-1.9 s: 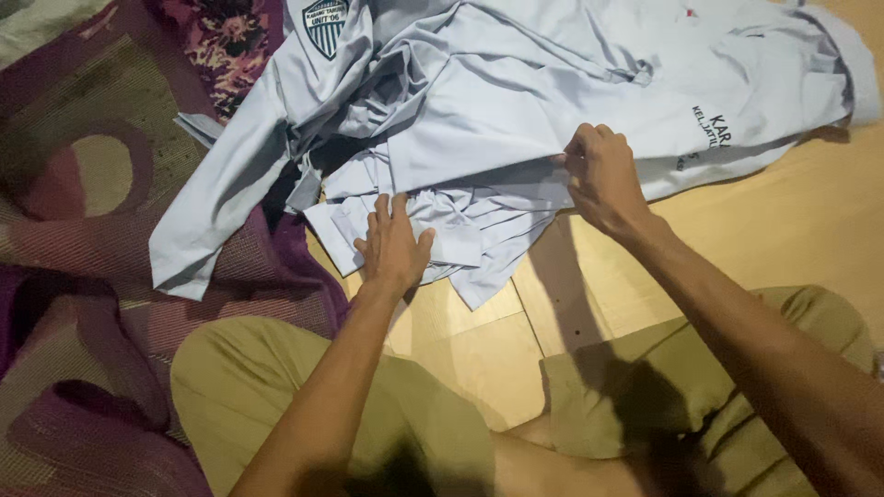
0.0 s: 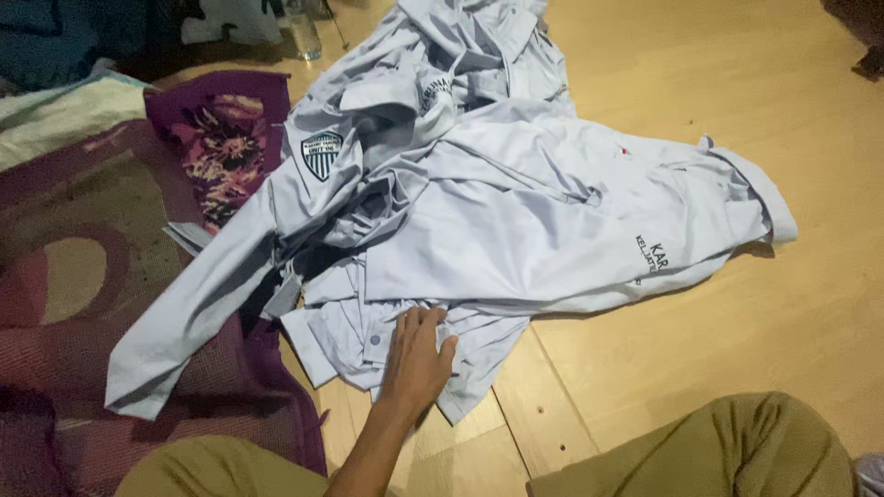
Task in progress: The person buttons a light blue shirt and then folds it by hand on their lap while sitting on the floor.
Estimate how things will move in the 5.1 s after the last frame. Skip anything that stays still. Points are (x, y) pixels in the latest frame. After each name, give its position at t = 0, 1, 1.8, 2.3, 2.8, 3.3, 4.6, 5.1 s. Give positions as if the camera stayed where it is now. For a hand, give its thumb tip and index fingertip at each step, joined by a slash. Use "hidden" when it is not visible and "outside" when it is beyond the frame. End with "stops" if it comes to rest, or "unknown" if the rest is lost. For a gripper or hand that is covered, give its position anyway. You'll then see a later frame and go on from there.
light blue uniform shirt: (580, 221) (580, 221) (580, 221) (582, 217) (581, 218) (584, 234) (530, 245) (509, 253)
left hand: (451, 338)/(444, 316) (450, 345)/(442, 320) (452, 347)/(445, 326) (450, 359)/(442, 319) (456, 353)/(446, 314) (467, 284)/(469, 296) (411, 274)/(413, 287) (347, 266)/(357, 277)

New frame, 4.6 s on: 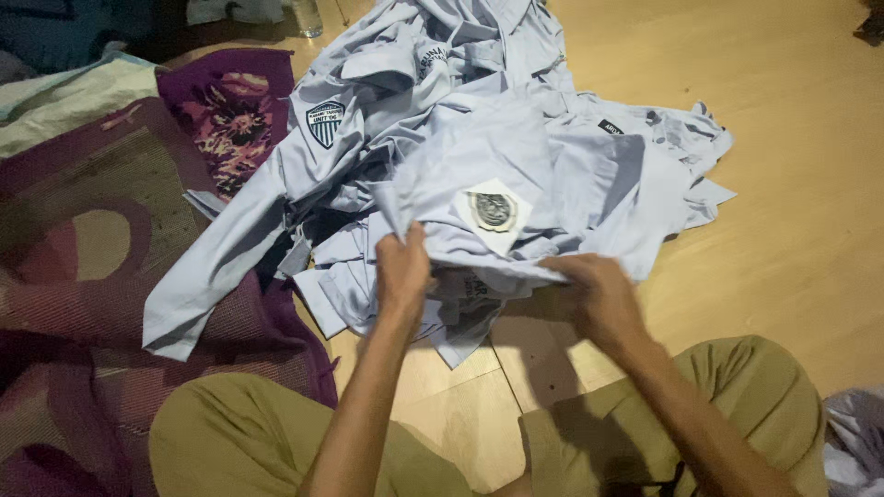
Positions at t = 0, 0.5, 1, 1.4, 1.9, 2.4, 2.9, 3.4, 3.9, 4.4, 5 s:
light blue uniform shirt: (518, 193) (498, 199) (480, 208) (489, 202) (481, 202) (466, 216) (429, 234) (450, 259) (435, 266) (426, 255) (449, 238)
left hand: (411, 227)/(413, 241) (352, 215)/(362, 231) (347, 242)/(341, 259) (363, 223)/(373, 225) (486, 272)/(486, 242) (408, 223)/(363, 207) (370, 227)/(340, 214) (390, 291)/(392, 272) (312, 224)/(332, 221) (365, 250)/(354, 277) (345, 221)/(343, 234)
right hand: (545, 294)/(542, 262) (604, 275)/(578, 250) (579, 291)/(571, 268) (606, 242)/(608, 241) (496, 262)/(503, 233) (545, 306)/(576, 232) (493, 340)/(496, 343) (516, 285)/(518, 223) (545, 303)/(538, 268) (541, 260)/(574, 246) (557, 198)/(559, 216)

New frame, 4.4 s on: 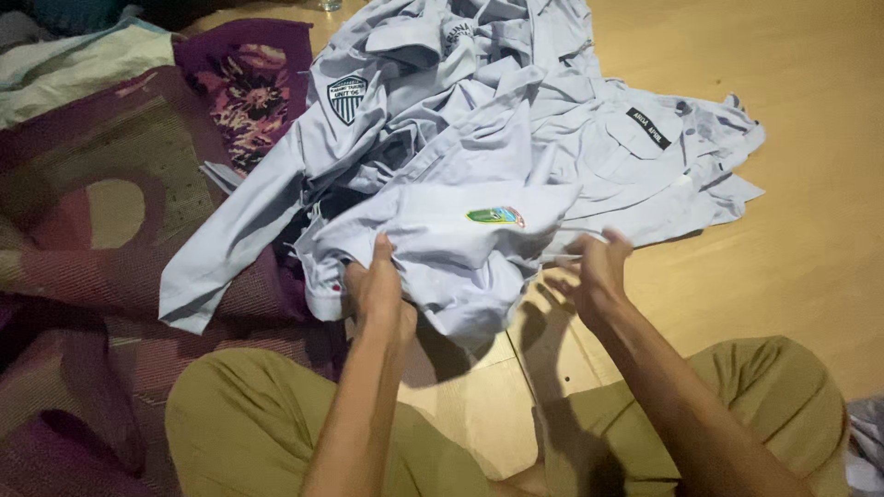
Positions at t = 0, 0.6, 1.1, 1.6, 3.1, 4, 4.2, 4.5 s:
light blue uniform shirt: (449, 235) (476, 219) (539, 246) (639, 217) (527, 248) (517, 243) (533, 245) (592, 279)
left hand: (385, 227)/(372, 255) (369, 195)/(364, 209) (495, 187)/(478, 188) (481, 222)/(469, 238) (415, 244)/(346, 241) (416, 250)/(399, 254) (423, 245)/(408, 241) (539, 314)/(531, 297)
right hand: (565, 246)/(598, 233) (585, 183)/(584, 202) (607, 299)/(647, 241) (724, 248)/(754, 288) (626, 308)/(683, 312) (595, 347)/(629, 292) (661, 312)/(655, 290) (757, 270)/(770, 251)

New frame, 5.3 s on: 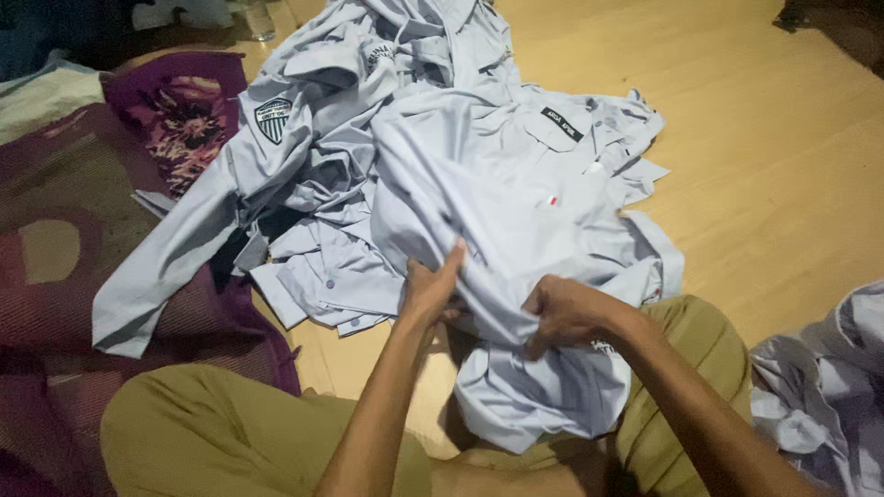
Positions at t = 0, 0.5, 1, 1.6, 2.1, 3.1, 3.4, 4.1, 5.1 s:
light blue uniform shirt: (525, 276) (517, 305) (533, 304) (508, 318) (498, 321) (484, 320) (505, 332) (509, 317) (502, 332)
left hand: (464, 248)/(428, 261) (458, 305)/(388, 257) (488, 216)/(461, 206) (445, 299)/(440, 249) (411, 294)/(361, 264) (395, 289)/(363, 275) (484, 324)/(483, 318) (408, 244)/(360, 232) (478, 333)/(445, 283)
right hand: (530, 347)/(532, 334) (567, 288)/(580, 254) (568, 323)/(564, 328) (542, 298)/(559, 289) (539, 281)/(551, 266) (503, 254)/(509, 249) (470, 271)/(480, 257) (409, 341)/(393, 314) (550, 270)/(539, 260)

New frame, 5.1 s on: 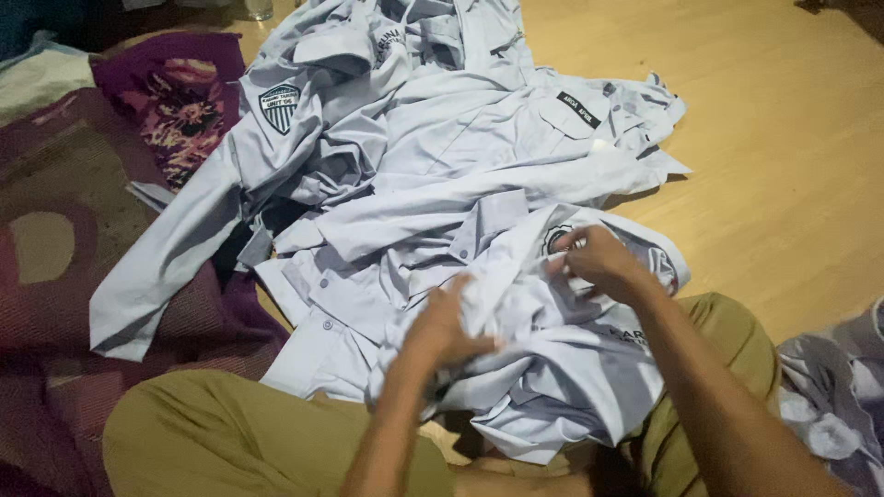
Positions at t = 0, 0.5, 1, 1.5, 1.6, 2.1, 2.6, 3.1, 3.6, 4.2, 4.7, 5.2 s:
light blue uniform shirt: (518, 331) (510, 332) (513, 337) (514, 339) (509, 328) (486, 288) (504, 293) (477, 299) (490, 298) (478, 294) (468, 299) (472, 291)
left hand: (495, 333)/(458, 281) (451, 369)/(434, 282) (476, 272)/(463, 283) (487, 272)/(464, 249) (456, 245)/(432, 226) (310, 260)/(261, 250) (429, 309)/(418, 277) (335, 297)/(314, 312) (347, 271)/(340, 269) (301, 244)/(308, 241) (278, 262)/(283, 261) (313, 283)/(294, 269)
right hand: (568, 266)/(555, 255) (547, 279)/(545, 213) (588, 309)/(590, 295) (585, 315)/(600, 298) (596, 293)/(602, 288) (636, 260)/(644, 240) (609, 266)/(608, 250) (506, 208)/(513, 185) (440, 350)/(417, 335) (594, 255)/(613, 226) (644, 244)/(645, 253) (640, 244)/(652, 227)

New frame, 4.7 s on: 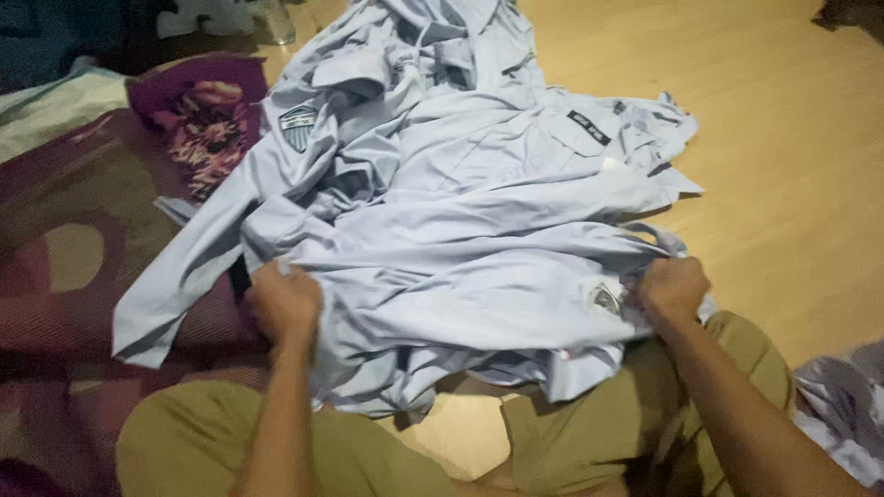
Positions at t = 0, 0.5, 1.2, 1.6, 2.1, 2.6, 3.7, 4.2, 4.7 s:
light blue uniform shirt: (477, 311) (480, 303) (477, 310) (495, 303) (500, 300) (498, 298) (499, 301) (504, 306) (503, 312)
left hand: (294, 269)/(299, 268) (326, 291)/(309, 276) (300, 302)/(303, 290) (372, 264)/(329, 284) (346, 272)/(358, 250) (382, 250)/(380, 240) (316, 275)/(326, 256) (372, 314)/(376, 298) (328, 284)/(337, 273)
right hand: (656, 261)/(657, 269) (650, 260)/(662, 244) (514, 325)/(503, 312) (571, 297)/(563, 277) (479, 297)/(490, 278) (497, 267)/(486, 225) (469, 266)/(468, 253) (447, 370)/(446, 339) (567, 248)/(552, 242)

